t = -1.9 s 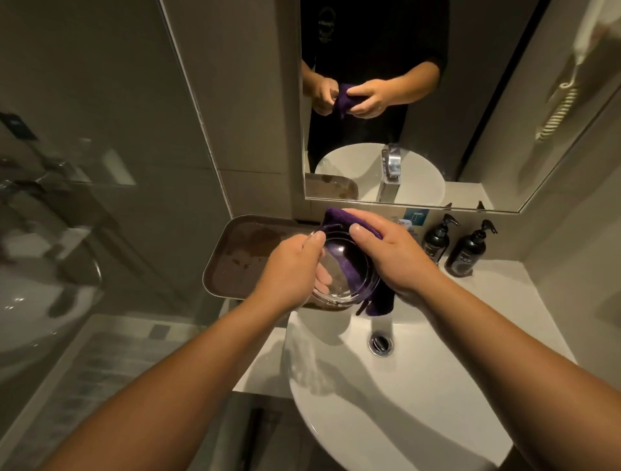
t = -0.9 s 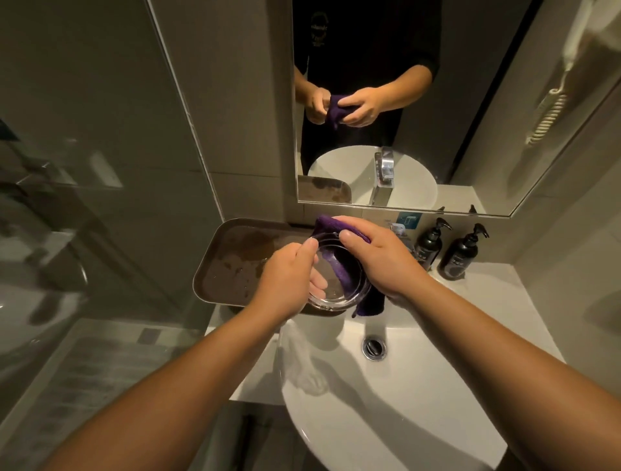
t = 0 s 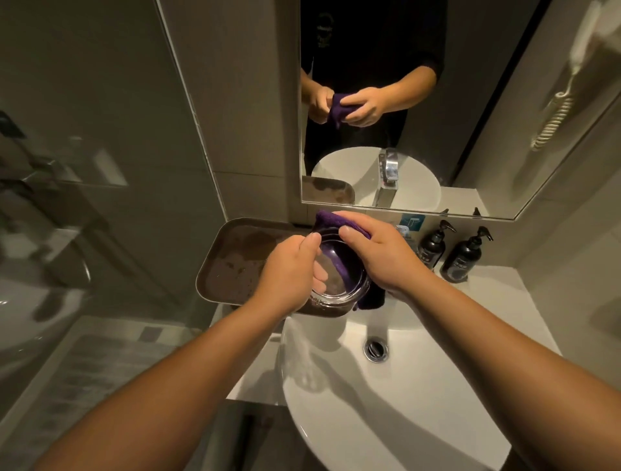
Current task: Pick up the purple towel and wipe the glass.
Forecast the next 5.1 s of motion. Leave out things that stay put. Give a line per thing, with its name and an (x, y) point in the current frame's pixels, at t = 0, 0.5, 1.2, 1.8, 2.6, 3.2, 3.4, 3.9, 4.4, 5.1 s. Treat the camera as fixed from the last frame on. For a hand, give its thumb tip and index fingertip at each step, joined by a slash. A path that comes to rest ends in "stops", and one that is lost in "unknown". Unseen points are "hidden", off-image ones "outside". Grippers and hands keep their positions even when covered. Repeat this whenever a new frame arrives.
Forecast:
clear round glass dish: (336, 267) (327, 269) (331, 260) (346, 271) (342, 277) (325, 272) (320, 290) (268, 330) (228, 353) (226, 359)
purple towel: (351, 255) (345, 274) (349, 267) (363, 259) (356, 265) (342, 275) (338, 295) (308, 342) (272, 366) (270, 366)
left hand: (311, 233)/(320, 254) (297, 259)/(315, 270) (304, 240)/(319, 258) (329, 234)/(330, 259) (324, 240)/(329, 264) (298, 254)/(313, 268) (291, 272)/(307, 285) (249, 321)/(255, 331) (200, 343)/(205, 354) (202, 353)/(201, 360)
right hand: (341, 226)/(326, 211) (351, 246)/(340, 224) (361, 241)/(352, 219) (350, 230)/(332, 215) (346, 238)/(330, 225) (353, 251)/(346, 235) (343, 265)/(332, 253) (286, 309)/(295, 318) (247, 335)/(254, 339) (245, 345)/(253, 347)

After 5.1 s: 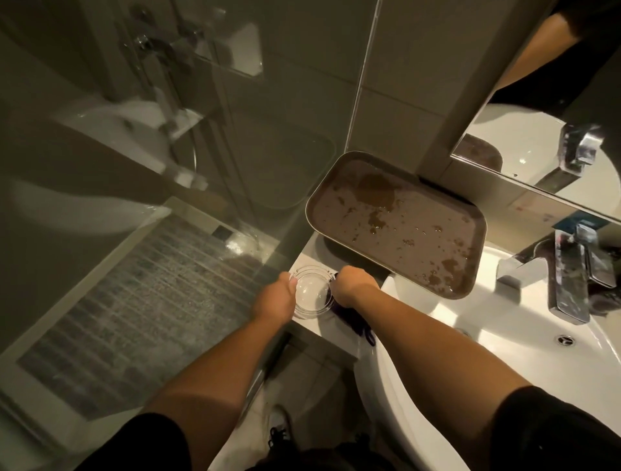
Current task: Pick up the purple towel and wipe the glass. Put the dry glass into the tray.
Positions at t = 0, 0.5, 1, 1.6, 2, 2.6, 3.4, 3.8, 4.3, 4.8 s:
purple towel: (353, 316) (347, 314) (354, 312) (365, 307) (384, 315) (473, 391) outside (428, 451) (427, 454) (424, 448)
left hand: (292, 276)/(287, 281) (291, 275)/(288, 276) (291, 276)/(289, 273) (308, 257)/(304, 274) (383, 275)/(376, 311) (532, 407)/(536, 414) outside (452, 442)/(439, 431) outside/(440, 459) outside/(440, 464)
right hand: (335, 286)/(340, 291) (329, 287)/(338, 290) (343, 287)/(347, 290) (356, 295)/(349, 287) (392, 340)/(383, 308) outside/(528, 455) outside outside outside outside

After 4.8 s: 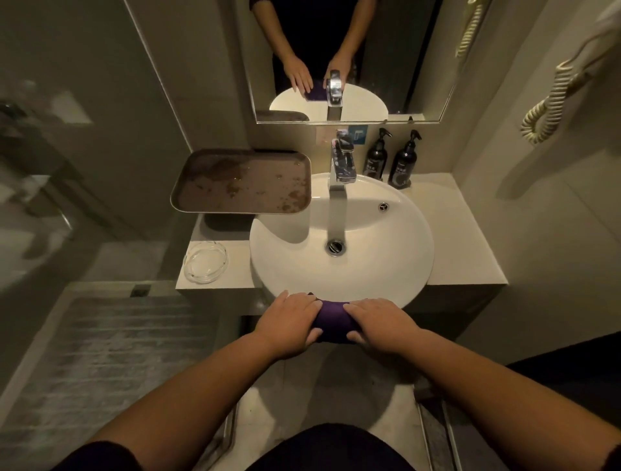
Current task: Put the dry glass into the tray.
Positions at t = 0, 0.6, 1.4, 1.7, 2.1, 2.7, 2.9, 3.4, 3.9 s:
clear round glass dish: (206, 262) (206, 262) (202, 262) (205, 262) (200, 260) (205, 176) (217, 164) (222, 163) (214, 158)
left hand: (323, 328)/(321, 305) (260, 296)/(239, 267) (202, 276)/(180, 249) (207, 278)/(188, 250) (207, 274)/(185, 250) (208, 192)/(188, 166) (218, 179)/(199, 154) (223, 178)/(206, 155) (215, 168)/(195, 148)
right hand: (344, 334)/(343, 312) (293, 290)/(295, 258) (204, 278)/(204, 245) (211, 279)/(207, 243) (207, 275)/(201, 242) (212, 193)/(204, 164) (222, 181)/(218, 155) (226, 177)/(229, 149) (234, 168)/(242, 144)

